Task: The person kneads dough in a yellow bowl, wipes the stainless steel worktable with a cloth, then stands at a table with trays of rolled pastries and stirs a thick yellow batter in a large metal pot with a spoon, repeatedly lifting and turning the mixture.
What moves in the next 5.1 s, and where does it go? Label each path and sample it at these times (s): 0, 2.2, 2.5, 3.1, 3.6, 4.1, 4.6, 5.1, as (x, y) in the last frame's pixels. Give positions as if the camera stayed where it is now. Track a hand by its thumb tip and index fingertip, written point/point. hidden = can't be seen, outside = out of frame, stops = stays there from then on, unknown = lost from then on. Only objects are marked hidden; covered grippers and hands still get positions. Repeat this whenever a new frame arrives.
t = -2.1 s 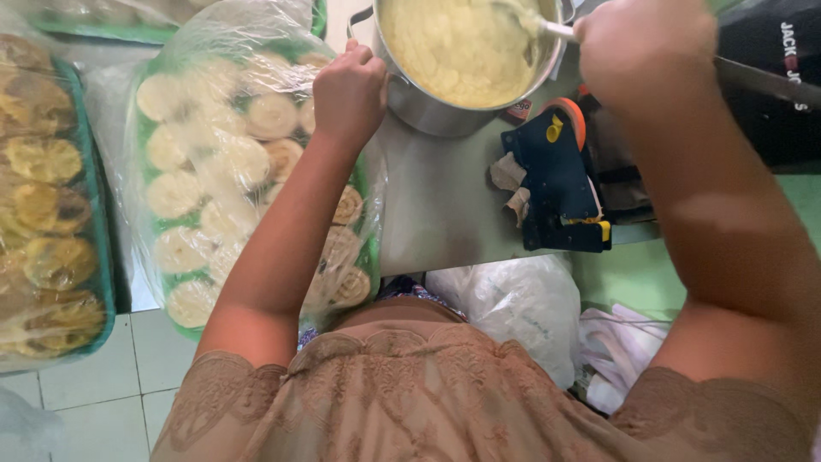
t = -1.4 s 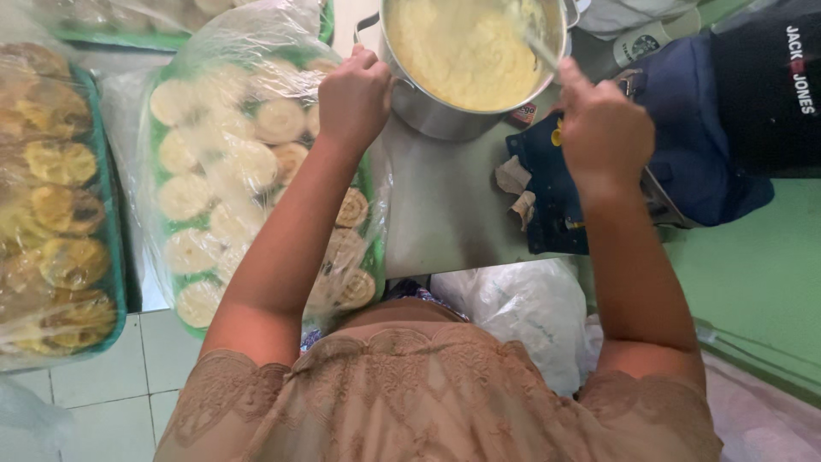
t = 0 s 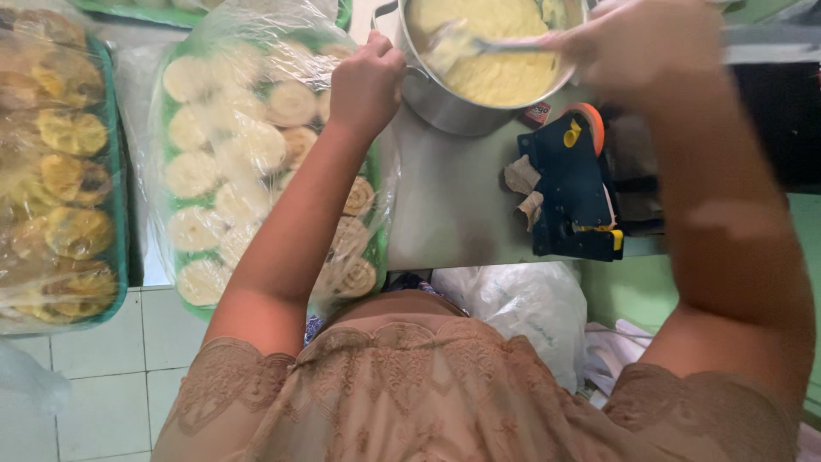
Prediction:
large metal pot of yellow batter: (488, 54) (475, 65) (470, 70) (474, 66) (472, 66) (482, 56) (468, 91) (464, 83)
long metal spoon: (603, 46) hidden (536, 82) (553, 75) (545, 31) (547, 77) (572, 124) (570, 61)
left hand: (398, 71)/(392, 70) (408, 81)/(393, 76) (404, 83)/(391, 78) (405, 84)/(390, 79) (400, 89)/(387, 86) (413, 136)/(406, 135) (394, 169)/(387, 167) (362, 104)/(357, 92)
right hand: (567, 54)/(559, 44) (545, 56)/(537, 41) (566, 86)/(550, 68) (522, 92)/(545, 79) (478, 36)/(494, 32) (505, 58)/(530, 74) (546, 125)/(556, 104) (532, 69)/(537, 42)

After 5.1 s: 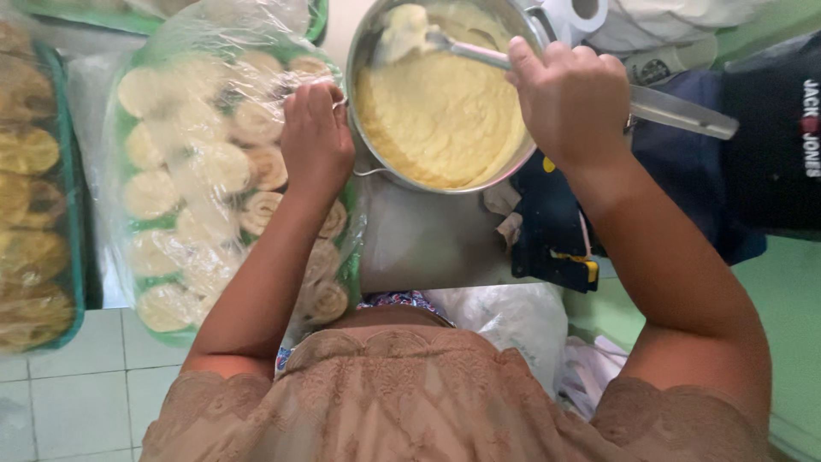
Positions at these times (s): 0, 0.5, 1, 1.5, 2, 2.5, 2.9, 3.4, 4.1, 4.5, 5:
large metal pot of yellow batter: (449, 90) (452, 91) (455, 89) (456, 95) (456, 99) (456, 101) (455, 103) (456, 108) (450, 114) stops
long metal spoon: (558, 72) (606, 127) (598, 137) (520, 171) (522, 172) (524, 170) (551, 118) (608, 113) (591, 76) (589, 131) (557, 128)
left hand: (341, 108)/(337, 96) (339, 110)/(340, 102) (346, 99)/(341, 93) (346, 101)/(343, 96) (347, 102)/(342, 100) (349, 104)/(344, 99) (347, 106)/(344, 99) (348, 110)/(346, 104) (348, 115)/(345, 111) stops
right hand: (519, 79)/(524, 51) (556, 111)/(578, 116) (587, 140)/(608, 145) (520, 196)/(528, 169) (524, 198)/(534, 172) (526, 196)/(535, 165) (546, 116)/(529, 84) (573, 133)/(597, 109) (541, 136)/(537, 121) (545, 165)/(541, 154) (534, 167)/(533, 167)

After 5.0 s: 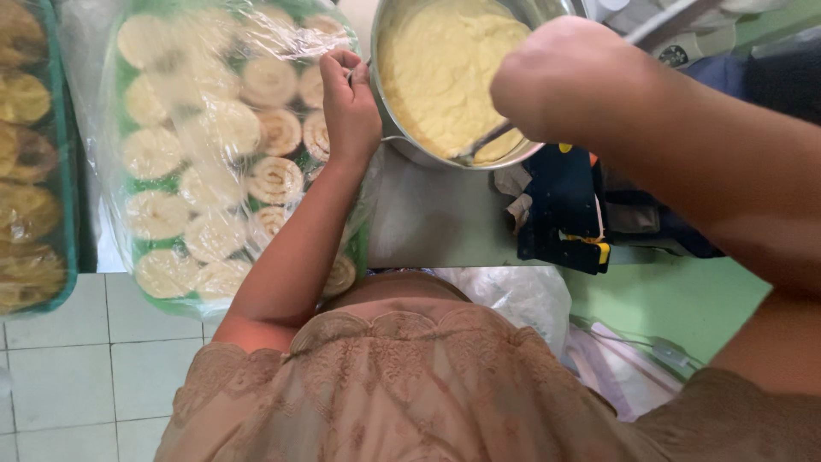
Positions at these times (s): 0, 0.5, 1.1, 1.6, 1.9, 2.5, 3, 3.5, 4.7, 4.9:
long metal spoon: (584, 74) (593, 69) outside (558, 44) (589, 73) (553, 100) (542, 129) (589, 142) (519, 157) (518, 159)
right hand: (556, 116)/(554, 118) (524, 103)/(532, 94) (501, 18)/outside unknown

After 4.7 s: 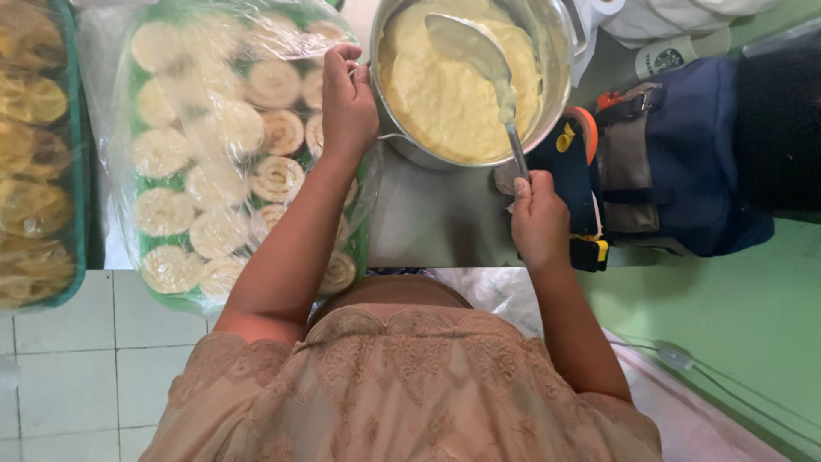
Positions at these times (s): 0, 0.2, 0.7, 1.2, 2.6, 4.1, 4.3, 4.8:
long metal spoon: (517, 151) (516, 153) (570, 117) (548, 103) (563, 84) (609, 88) (606, 88) (579, 109)
right hand: (518, 180)/(522, 182) (518, 182)/(521, 184) (566, 124)/(578, 128) (534, 89)/(546, 101) (522, 73)/(534, 73) (542, 118)/(557, 111) (549, 110)/(566, 100) (579, 122)/(578, 110)

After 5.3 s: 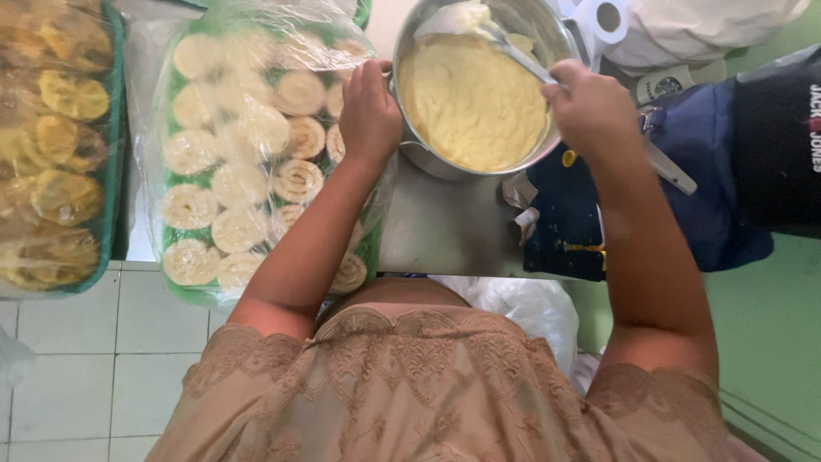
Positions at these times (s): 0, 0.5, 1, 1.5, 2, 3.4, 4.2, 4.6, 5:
large metal pot of yellow batter: (485, 80) (479, 83) (474, 93) (470, 92) (463, 97) (471, 99) (478, 96) (476, 88) (476, 84)
long metal spoon: (564, 90) (607, 92) (601, 70) (588, 71) (566, 98) (546, 74) (495, 181) (504, 176) (502, 172)
left hand: (384, 86)/(387, 67) (375, 89)/(380, 66) (371, 73)/(369, 70) (368, 74)/(367, 70) (365, 74)/(363, 70) (372, 77)/(370, 76) (397, 84)/(378, 43) (400, 85)/(367, 35) (407, 83)/(367, 28)
right hand: (548, 85)/(558, 74) (580, 84)/(584, 84) (559, 84)/(563, 78) (552, 111)/(555, 100) (523, 147)/(520, 141) (500, 82)/(489, 75) (495, 206)/(503, 171) (499, 198)/(503, 165) (498, 197)/(503, 165)

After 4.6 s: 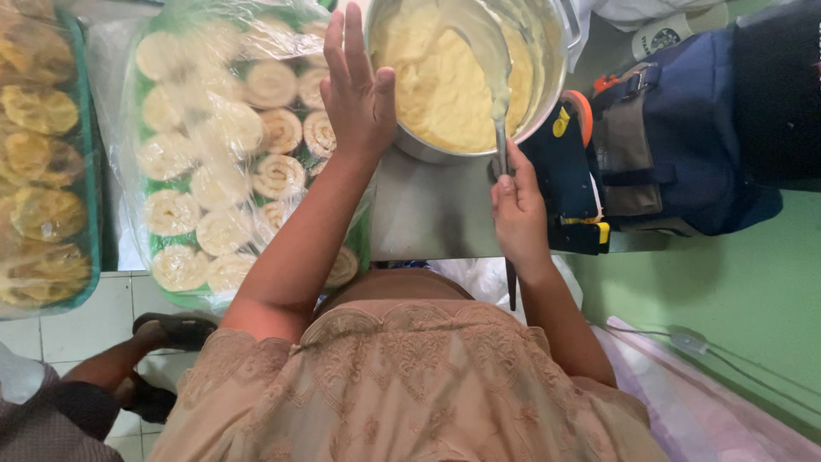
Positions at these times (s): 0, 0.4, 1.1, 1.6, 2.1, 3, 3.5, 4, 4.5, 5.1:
large metal pot of yellow batter: (467, 64) (467, 60) (468, 48) (472, 37) (475, 38) (479, 36) (481, 34) (475, 30) (477, 37) (473, 43)
long metal spoon: (503, 154) (501, 150) (495, 133) (501, 122) (501, 123) (510, 120) (516, 117) (524, 100) (521, 74) (530, 80)
left hand: (386, 68)/(347, 16) (393, 65)/(346, 9) (398, 48)/outside (402, 36)/outside (407, 34)/outside (413, 32)/outside (414, 33)/outside (412, 33)/outside (414, 39)/outside (412, 47)/outside
right hand: (499, 178)/(501, 143) (498, 176)/(501, 143) (496, 160)/(501, 129) (500, 148)/(505, 118) (500, 152)/(505, 120) (509, 144)/(513, 115) (515, 143)/(522, 113) (530, 121)/(531, 88) (524, 75)/(508, 34) (521, 81)/(507, 42)

